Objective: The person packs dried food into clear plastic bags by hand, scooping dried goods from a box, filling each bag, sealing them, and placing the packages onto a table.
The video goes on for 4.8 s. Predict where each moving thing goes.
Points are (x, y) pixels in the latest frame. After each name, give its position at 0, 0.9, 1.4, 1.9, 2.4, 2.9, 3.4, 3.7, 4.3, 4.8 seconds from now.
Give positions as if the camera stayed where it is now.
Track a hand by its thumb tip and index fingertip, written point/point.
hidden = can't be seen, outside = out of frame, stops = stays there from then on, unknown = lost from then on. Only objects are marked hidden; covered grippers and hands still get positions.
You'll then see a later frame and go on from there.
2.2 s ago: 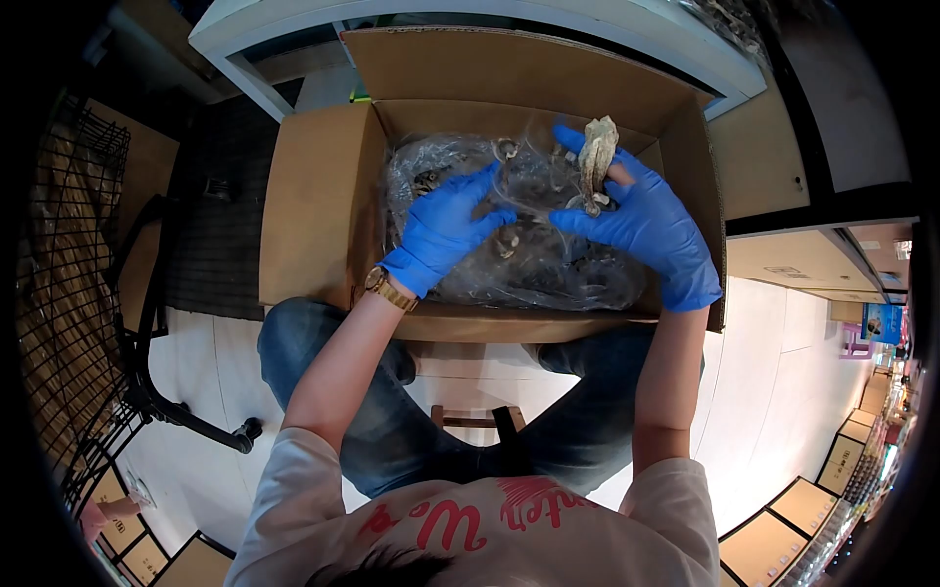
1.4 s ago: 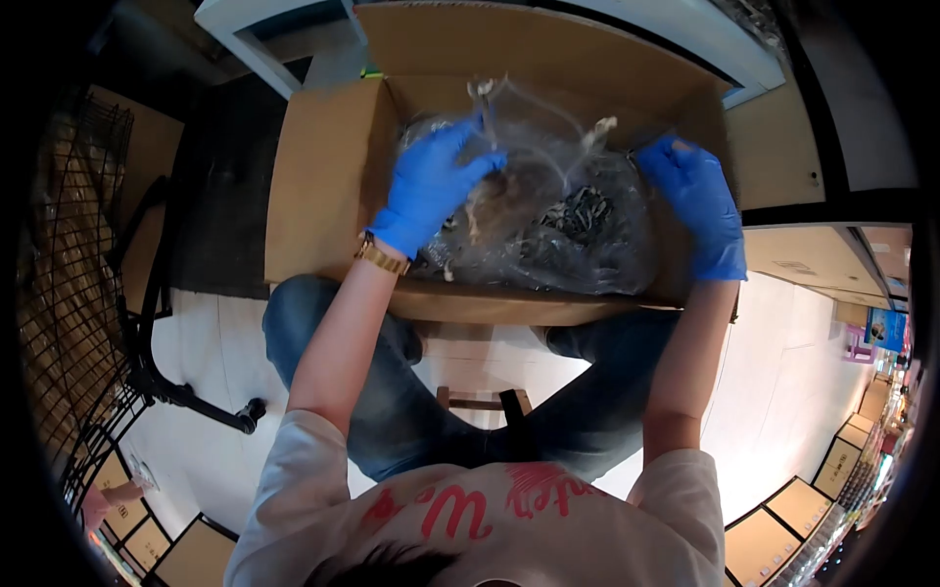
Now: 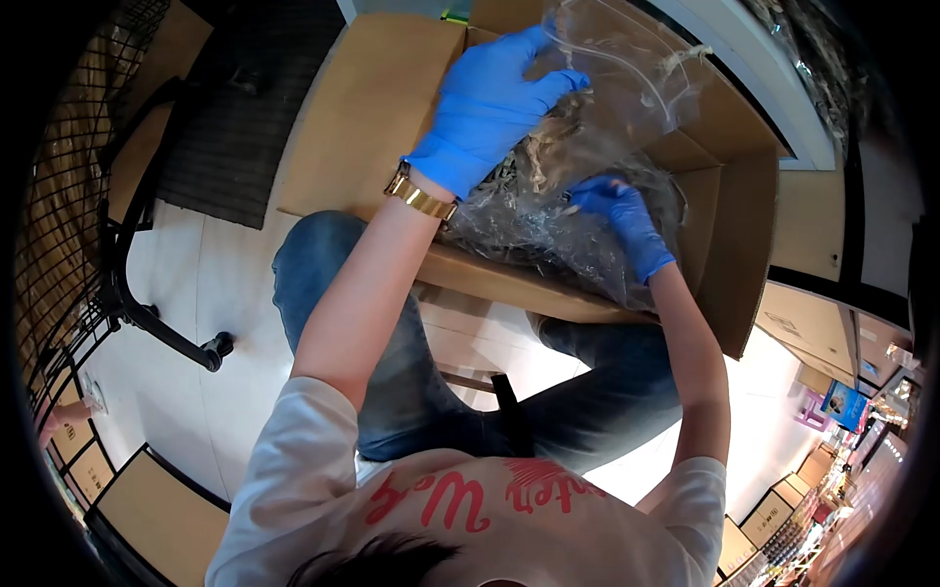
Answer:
clear zip bag: (595, 117) (588, 95) (589, 87) (590, 87) (641, 73) (621, 95) (624, 129) (616, 126) (613, 125) (613, 115)
left hand: (572, 79)/(560, 42) (558, 76)/(542, 33) (564, 75)/(544, 23) (568, 72)/(546, 22) (576, 94)/(565, 18) (581, 108)/(582, 38) (581, 107)/(575, 34) (581, 104)/(573, 25) (587, 93)/(576, 27) (592, 95)/(577, 56)
right hand: (580, 195)/(576, 186) (536, 205)/(551, 179) (524, 247)/(530, 228) (569, 212)/(569, 203) (419, 156)/(423, 140) (424, 152)/(428, 137) (444, 157)/(447, 141) (459, 162)/(460, 146) (502, 179)/(504, 162) (581, 189)/(591, 167)

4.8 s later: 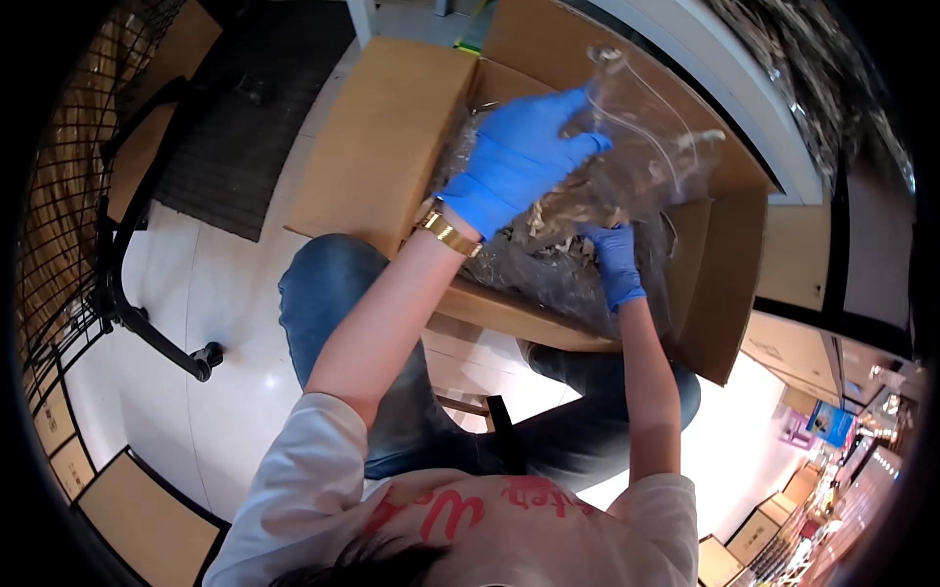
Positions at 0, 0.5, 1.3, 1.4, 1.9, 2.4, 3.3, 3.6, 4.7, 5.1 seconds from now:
clear zip bag: (620, 164) (613, 193) (612, 239) (611, 239) (617, 238) (619, 244) (618, 232) (614, 231) (593, 182) (592, 182)
handful of dried vegetable strips: hidden (724, 230) (681, 224) (679, 226) (671, 238) (647, 232) hidden hidden hidden hidden
left hand: (602, 146)/(591, 105) (595, 178)/(594, 132) (602, 226)/(613, 185) (600, 225)/(612, 184) (597, 229)/(609, 188) (597, 235)/(610, 193) (592, 213)/(609, 176) (592, 216)/(612, 177) (563, 162)/(567, 123) (559, 173)/(565, 133)
right hand: (578, 225)/(589, 203) (710, 220)/(734, 204) (653, 229)/(698, 195) (654, 233)/(694, 191) (666, 240)/(691, 201) (661, 244)/(676, 212) (705, 230)/(704, 214) (677, 232)/(680, 212) (534, 268)/(533, 258) (530, 258)/(542, 239)

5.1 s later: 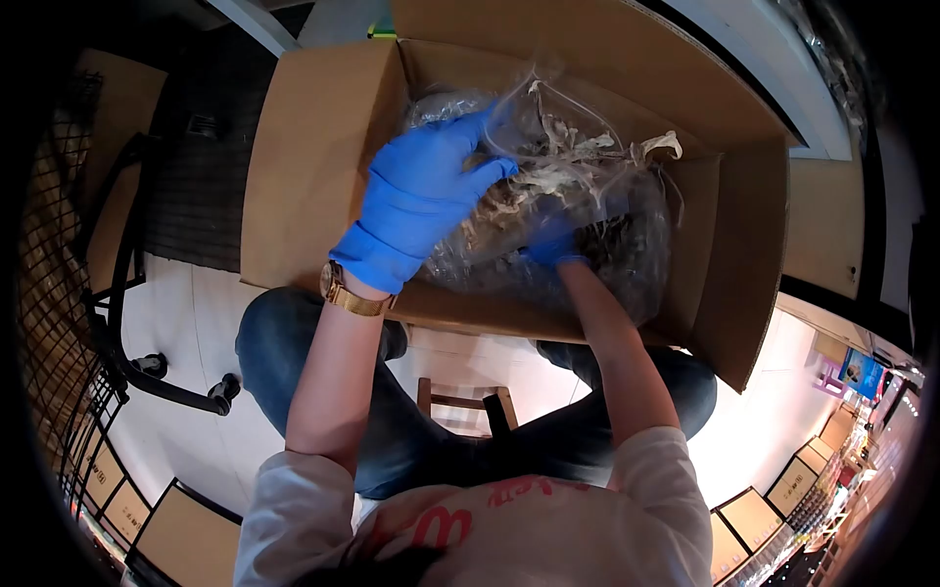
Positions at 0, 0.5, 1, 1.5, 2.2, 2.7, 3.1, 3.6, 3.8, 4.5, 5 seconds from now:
clear zip bag: (546, 173) (550, 173) (550, 176) (559, 178) (553, 190) (568, 203) (596, 242) (595, 251) (593, 250) (566, 271) (571, 283)
handful of dried vegetable strips: hidden hidden hidden hidden hidden (711, 183) (658, 205) (634, 220) (644, 212) hidden hidden
left hand: (500, 171)/(499, 114) (500, 169)/(499, 110) (515, 170)/(508, 104) (519, 173)/(513, 107) (522, 173)/(526, 116) (533, 199)/(537, 148) (558, 232)/(573, 184) (559, 232)/(573, 188) (559, 232)/(572, 186) (562, 256)/(599, 202) (571, 281)/(604, 257)
right hand: (521, 241)/(532, 217) (517, 223)/(531, 199) (520, 210)/(534, 195) (523, 214)/(536, 193) (575, 217)/(575, 200) (706, 217)/(716, 183) (670, 241)/(676, 208) (669, 250)/(668, 227) (688, 239)/(685, 215) (570, 254)/(564, 245) (567, 249)/(564, 237)

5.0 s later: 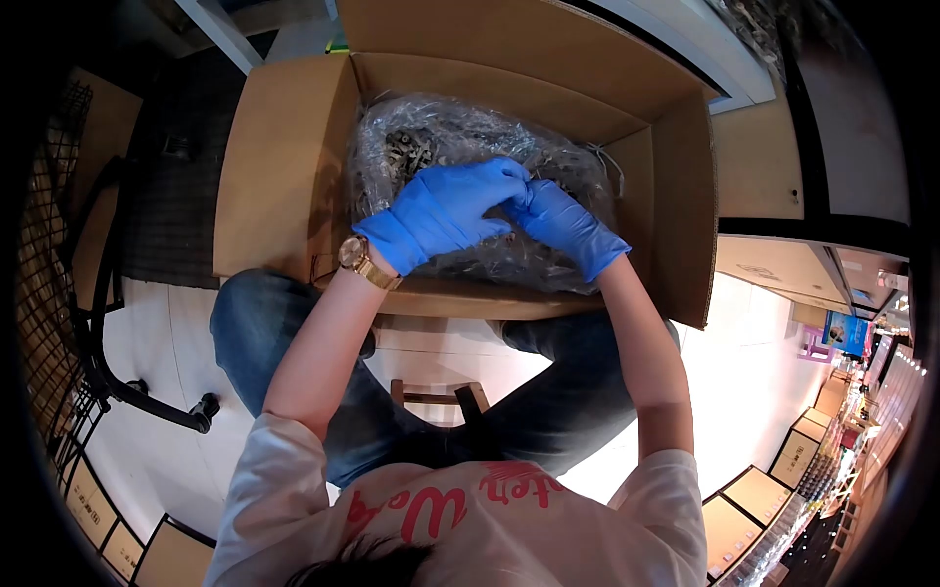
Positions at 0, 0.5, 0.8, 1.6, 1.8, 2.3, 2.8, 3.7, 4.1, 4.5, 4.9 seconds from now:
clear zip bag: (507, 238) (507, 218) (481, 207) (447, 176) (445, 175) (444, 174) (438, 171) (457, 189) (489, 209) (506, 215) (498, 215)
handful of dried vegetable strips: hidden hidden hidden hidden hidden hidden hidden (564, 182) (600, 153) (536, 164) (526, 173)
left hand: (502, 229)/(529, 202) (471, 214)/(475, 207) (429, 181)/(439, 178) (394, 168)/(406, 163) (391, 166)/(403, 160) (388, 165)/(399, 160) (385, 155)/(394, 151) (418, 165)/(426, 169) (471, 187)/(479, 184) (479, 191)/(484, 188) (480, 186)/(484, 182)
right hand: (503, 212)/(500, 203) (577, 176)/(558, 165) (550, 196)/(549, 195) (505, 213)/(531, 184) (506, 218)/(530, 188) (499, 222)/(526, 189) (514, 218)/(530, 194) (560, 179)/(561, 160) (599, 152)/(602, 122) (540, 176)/(539, 145) (528, 193)/(523, 164)

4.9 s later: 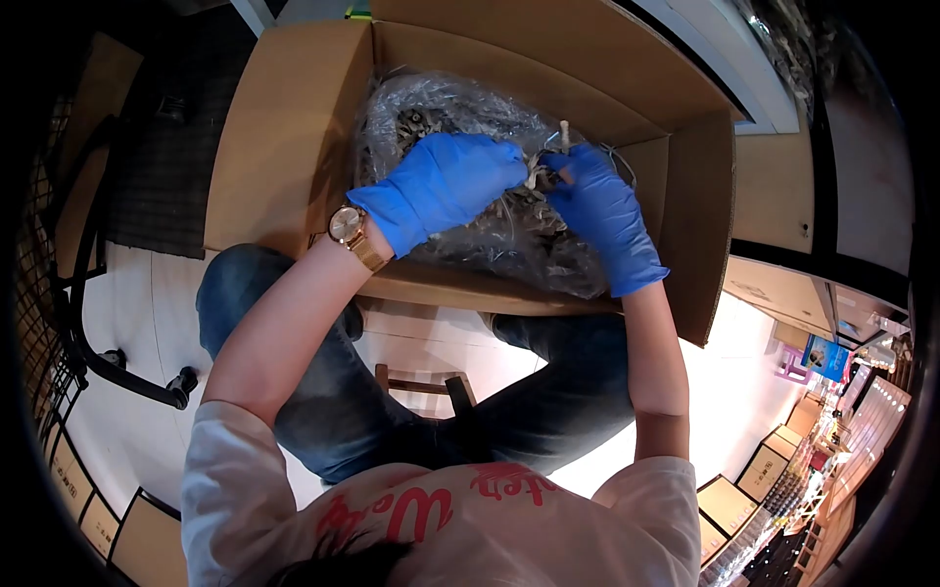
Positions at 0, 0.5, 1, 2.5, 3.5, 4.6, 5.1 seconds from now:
clear zip bag: (521, 213) (497, 197) (461, 135) (408, 58) (418, 88) (497, 134) (514, 190)
handful of dried vegetable strips: hidden hidden hidden hidden hidden (601, 205) (669, 182)
left hand: (506, 180)/(511, 175) (469, 168)/(471, 165) (444, 81)/(451, 76) (377, 34)/(387, 20) outside (459, 92)/(474, 81) (495, 153)/(499, 147)
right hand: (549, 191)/(548, 161) (572, 176)/(564, 146) (459, 244)/(462, 212) (419, 164)/(428, 146) (505, 195)/(506, 157) (619, 206)/(618, 177) (687, 190)/(690, 152)

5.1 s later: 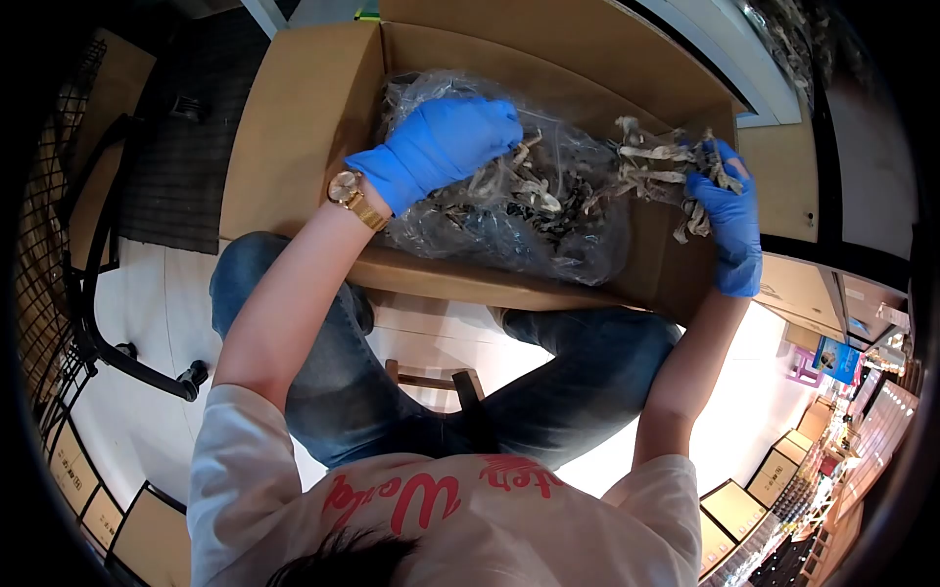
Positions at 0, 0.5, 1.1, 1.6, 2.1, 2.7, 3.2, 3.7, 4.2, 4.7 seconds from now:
clear zip bag: (517, 179) (524, 197) (513, 214) (530, 183) (541, 183) (554, 173) (542, 178) (534, 176) (547, 175) (544, 169)
handful of dried vegetable strips: (670, 170) (683, 155) (530, 195) hidden hidden hidden hidden hidden hidden hidden
left hand: (498, 144)/(503, 138) (512, 162)/(521, 158) (507, 176)/(516, 174) (506, 155)/(509, 150) (494, 164)/(504, 162) (511, 162)/(517, 155) (509, 162)/(520, 155) (484, 155)/(489, 149) (517, 161)/(526, 156) (501, 144)/(516, 131)
right hand: (688, 177)/(690, 140) (703, 166)/(713, 127) (532, 188)/(540, 169) (596, 171)/(595, 131) (582, 171)/(583, 176) (611, 156)/(618, 157) (608, 154)/(611, 159) (606, 160)/(612, 161) (614, 147)/(619, 157) (620, 146)/(627, 157)

